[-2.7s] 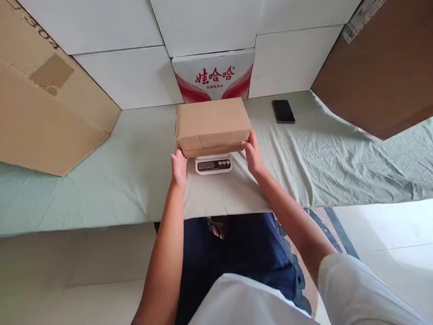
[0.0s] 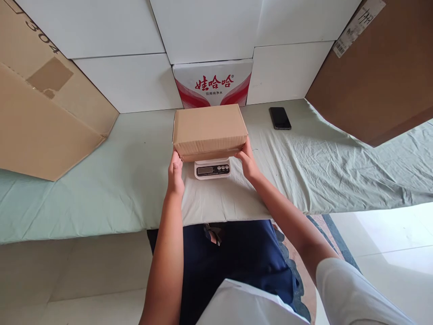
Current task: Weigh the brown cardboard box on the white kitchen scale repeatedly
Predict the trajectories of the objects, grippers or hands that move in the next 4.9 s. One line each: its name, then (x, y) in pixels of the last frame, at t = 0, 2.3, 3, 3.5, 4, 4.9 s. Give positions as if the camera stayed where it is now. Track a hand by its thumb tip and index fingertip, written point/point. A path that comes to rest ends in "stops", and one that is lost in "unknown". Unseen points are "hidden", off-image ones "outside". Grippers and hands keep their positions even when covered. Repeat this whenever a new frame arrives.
small brown cardboard box: (210, 133) (208, 116) (208, 115) (205, 113) (212, 135) (211, 133)
left hand: (174, 163)/(183, 142) (175, 124)/(184, 118) (170, 121)/(184, 117) (172, 136)/(181, 124) (173, 165)/(183, 144) (168, 160)/(173, 139)
right hand: (235, 153)/(236, 128) (228, 118)/(228, 110) unknown

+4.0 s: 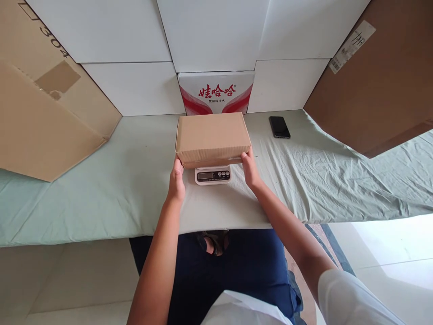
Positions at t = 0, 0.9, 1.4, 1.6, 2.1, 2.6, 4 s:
small brown cardboard box: (213, 140) (212, 138) (211, 131) (208, 105) (210, 120) (210, 119) (215, 138)
left hand: (173, 168)/(184, 148) (168, 164)/(174, 143) (170, 154)/(182, 136) (171, 120)/(183, 112) (176, 122)/(185, 120) (171, 124)/(180, 120) (179, 162)/(187, 145)
right hand: (242, 151)/(240, 134) (246, 147)/(245, 132) (243, 142)/(241, 124) (237, 115)/(237, 101) (233, 120)/(232, 113) (233, 122)/(229, 115) (239, 156)/(243, 133)

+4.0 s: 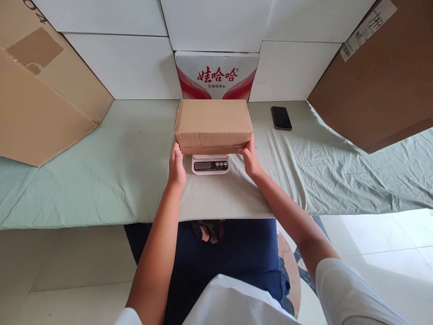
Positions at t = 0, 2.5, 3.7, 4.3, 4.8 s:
small brown cardboard box: (214, 126) (209, 109) (209, 109) (210, 118) (208, 125)
left hand: (175, 150)/(184, 133) (174, 117)/(177, 112) (179, 117)/(188, 113) (170, 150)/(179, 129) (168, 158)/(177, 137)
right hand: (238, 147)/(243, 122) (244, 106)/(249, 99) unknown

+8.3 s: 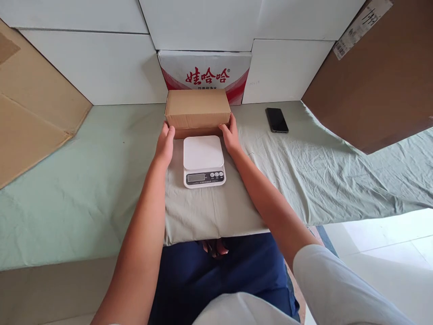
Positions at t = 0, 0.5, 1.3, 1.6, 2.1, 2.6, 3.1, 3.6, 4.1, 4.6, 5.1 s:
small brown cardboard box: (198, 113) (199, 112) (202, 131) (202, 133) (203, 134) (203, 134) (203, 134) (203, 134) (203, 134) (204, 135) (208, 131)
right hand: (219, 120)/(226, 109) (215, 125)/(224, 109) (229, 158)/(239, 130) (231, 155)/(237, 130) (232, 156)/(240, 131) (247, 149)/(258, 129) (249, 146)/(256, 131) (247, 145)/(249, 131) (246, 145)/(244, 133) (243, 147)/(242, 131) (237, 148)/(240, 128)

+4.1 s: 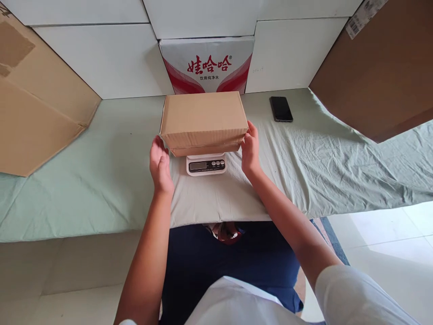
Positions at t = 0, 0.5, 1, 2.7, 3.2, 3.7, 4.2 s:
small brown cardboard box: (204, 124) (204, 124) (208, 119) (203, 104) (196, 91) (205, 123) (205, 123)
left hand: (164, 158)/(157, 136) (169, 157)/(168, 135) (173, 151)/(175, 136) unknown
right hand: (246, 133)/(245, 121) (243, 135)/(243, 119) (237, 135)/(240, 116) (225, 109)/(225, 102) (225, 111)/(229, 90) (231, 146)/(236, 122) (233, 144)/(235, 121)

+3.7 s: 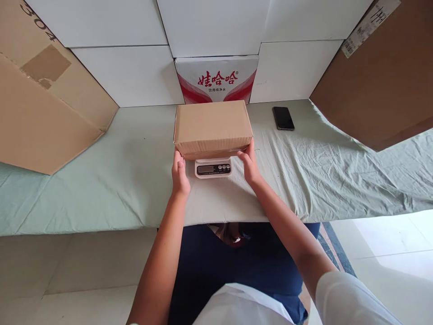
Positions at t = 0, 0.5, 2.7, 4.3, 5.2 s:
small brown cardboard box: (214, 130) (214, 130) (211, 113) (210, 109) (214, 128)
left hand: (179, 161)/(182, 141) (182, 159)/(183, 139) (168, 122)/(171, 116) (187, 122)/(190, 117) (187, 152)/(187, 139)
right hand: (237, 152)/(242, 130) (239, 149)/(241, 129) (244, 113)/(256, 104) (230, 115)/(232, 107) (238, 144)/(241, 129)

